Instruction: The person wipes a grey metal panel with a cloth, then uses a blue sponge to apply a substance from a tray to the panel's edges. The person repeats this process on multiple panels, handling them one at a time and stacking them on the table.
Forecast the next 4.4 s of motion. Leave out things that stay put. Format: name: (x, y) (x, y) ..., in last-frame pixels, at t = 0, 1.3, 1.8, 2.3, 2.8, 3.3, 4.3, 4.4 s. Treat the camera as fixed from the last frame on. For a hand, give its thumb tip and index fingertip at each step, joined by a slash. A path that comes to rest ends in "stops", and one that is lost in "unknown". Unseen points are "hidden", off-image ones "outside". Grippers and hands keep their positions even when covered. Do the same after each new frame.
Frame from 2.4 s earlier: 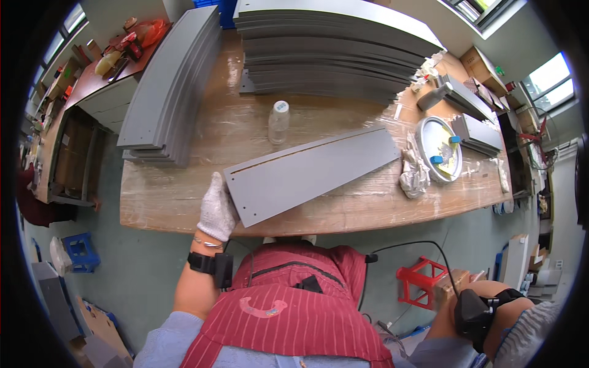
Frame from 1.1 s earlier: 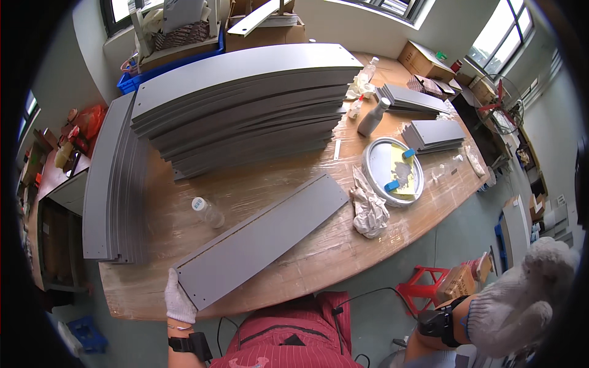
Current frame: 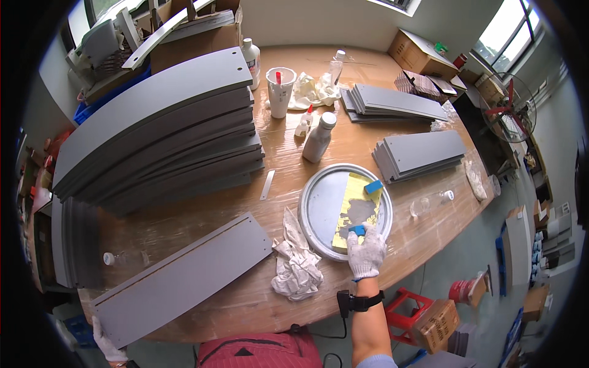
long grey grooved panel: (182, 279) (145, 304) (118, 312) (113, 313) (105, 303) (126, 316) (135, 317) (135, 319)
blue sponge block: (357, 231) (263, 240) (116, 327) (120, 351) (109, 330) (107, 320) (106, 307) (105, 311)
left hand: (94, 317)/(103, 308) (101, 323)/(106, 314) (91, 312)/(111, 296) (90, 309)/(111, 295) (90, 312)/(108, 295) (96, 311)/(115, 294) (126, 336)/(121, 312) (127, 337)/(121, 314)
right hand: (352, 234)/(366, 222) (270, 252)/(264, 232) (124, 343)/(97, 311) (129, 358)/(107, 345) (112, 338)/(93, 326) (110, 330)/(91, 316) (105, 320)/(90, 299) (104, 323)/(88, 303)

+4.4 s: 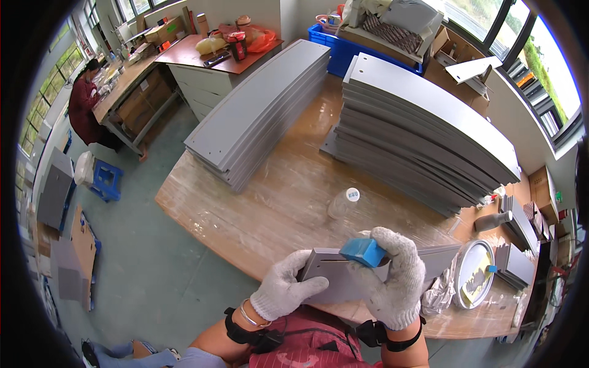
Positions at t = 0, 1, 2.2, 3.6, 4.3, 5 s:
long grey grooved panel: (382, 273) (341, 265) (349, 278) (344, 276) (333, 275) (329, 273)
blue sponge block: (363, 251) (307, 242) (318, 260) (422, 249) (455, 249) (435, 249)
left hand: (328, 284)/(329, 255) (302, 272)/(308, 243) (301, 279)/(304, 257) (244, 267)/(232, 242) (227, 255)/(215, 227) (225, 252)/(216, 223)
right hand: (350, 264)/(372, 235) (305, 257)/(309, 226) (309, 271)/(325, 245) (415, 253)/(429, 241) (451, 249)/(461, 246) (429, 252)/(443, 242)

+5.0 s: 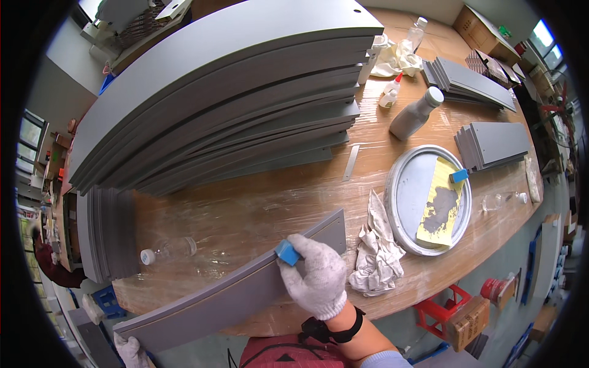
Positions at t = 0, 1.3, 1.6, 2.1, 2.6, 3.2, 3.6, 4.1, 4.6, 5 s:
long grey grooved panel: (239, 296) (240, 281) (246, 286) (307, 294) (310, 265) (308, 269) (306, 268) (301, 262) (294, 256) (297, 254)
blue sponge block: (287, 252) (446, 222) (414, 245) (458, 249) (431, 204) (418, 198) (417, 204) (429, 240) (429, 248) (436, 250)
left hand: (130, 338)/(122, 320) (133, 315)/(138, 309) (137, 318)/(145, 314) (169, 295)/(180, 292) (184, 274)/(189, 274) (183, 275)/(188, 276) (184, 273)/(191, 275) (185, 268)/(192, 271) (185, 261)/(192, 266) (187, 260)/(195, 264)
right hand: (284, 257)/(293, 238) (445, 228)/(455, 215) (413, 253)/(420, 235) (460, 254)/(462, 239) (427, 210)/(438, 197) (416, 202)/(424, 191) (416, 208)/(424, 200) (428, 242)/(436, 232) (427, 250)/(436, 244) (430, 250)/(444, 247)

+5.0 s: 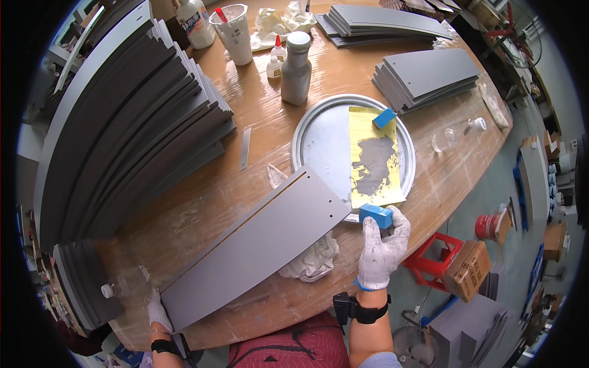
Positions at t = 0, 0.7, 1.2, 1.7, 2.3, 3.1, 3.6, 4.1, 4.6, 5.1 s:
long grey grooved panel: (252, 252) (257, 247) (263, 247) (256, 250) (233, 270) (217, 298) (211, 310) (215, 311) stops
blue sponge block: (375, 216) (328, 248) (304, 267) (300, 277) (293, 290) (220, 351) outside outside outside outside
left hand: (154, 287)/(164, 289) (155, 287)/(166, 290) (155, 285)/(169, 289) (153, 287)/(167, 288) (141, 295)/(156, 291) (150, 308)/(156, 295) (153, 312)/(158, 304) (160, 316)/(165, 306) (165, 318)/(171, 310) (167, 322)/(170, 311)
right hand: (367, 219)/(386, 210) (316, 254)/(337, 245) (294, 270)/(312, 264) (291, 279)/(310, 274) (283, 293)/(305, 285) (220, 351)/(221, 354) outside outside outside outside/(245, 358)

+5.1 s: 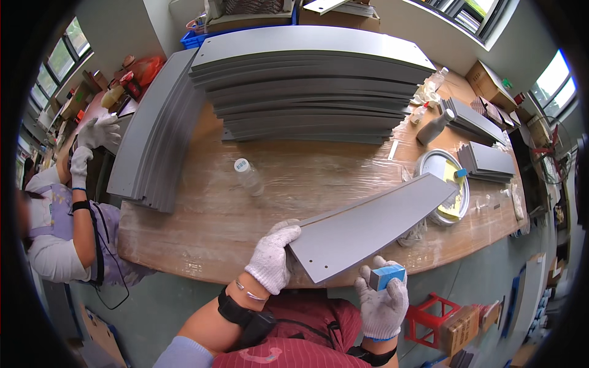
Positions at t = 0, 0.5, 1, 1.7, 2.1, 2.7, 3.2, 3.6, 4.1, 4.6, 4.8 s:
long grey grooved panel: (375, 226) (378, 232) (386, 211) (374, 207) (370, 203) (383, 192) (379, 189) (365, 192) (370, 194) stops
blue sponge block: (387, 277) (380, 256) (421, 260) (457, 184) (391, 184) (303, 177) (300, 200) (325, 256) (316, 242) (331, 236) (329, 249)
left hand: (294, 229)/(299, 222) (289, 271)/(309, 232) (311, 252)/(326, 233) (310, 236)/(307, 224) (291, 208)/(310, 208) (285, 197)/(322, 200) (279, 190)/(321, 194) (282, 186)/(317, 195) (314, 212)/(320, 206) (314, 210)/(321, 205) (318, 208)/(326, 204)
right hand: (394, 282)/(391, 262) (389, 256)/(377, 245) (435, 266)/(418, 234) (464, 187)/(456, 180) (389, 193)/(393, 170) (307, 188)/(302, 165) (307, 210)/(295, 188) (332, 267)/(320, 245) (318, 254)/(324, 232) (325, 249)/(336, 221) (325, 261)/(334, 237)

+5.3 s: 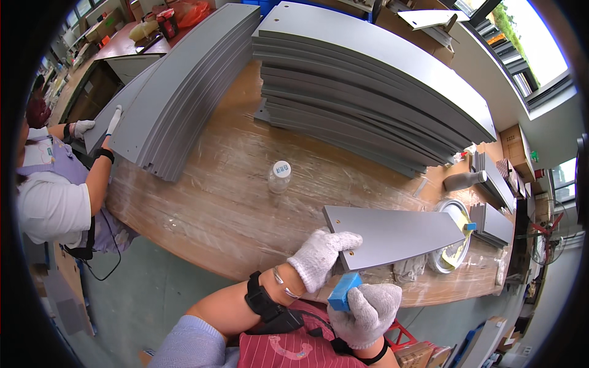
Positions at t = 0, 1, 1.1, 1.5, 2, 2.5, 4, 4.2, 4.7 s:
long grey grooved panel: (400, 236) (397, 233) (398, 231) (391, 232) (384, 229) (369, 230) (345, 247) (339, 248) (352, 244)
blue sponge block: (344, 291) (367, 271) (356, 271) (422, 259) (420, 252) (454, 250) (446, 218) (439, 216) (434, 217)
left hand: (354, 238)/(362, 233) (336, 234)/(343, 232) (335, 233)/(342, 232) (317, 228)/(322, 227) (301, 221)/(305, 219) (281, 220)/(285, 216) (263, 228)/(256, 208) (260, 231)/(255, 209) (275, 233)/(270, 212)
right hand: (332, 301)/(348, 293) (353, 277)/(380, 266) (344, 278)/(372, 264) (412, 259)/(428, 258) (411, 254)/(429, 250) (451, 249)/(458, 251) (443, 221)/(448, 218) (436, 219)/(441, 215) (429, 219)/(436, 215)

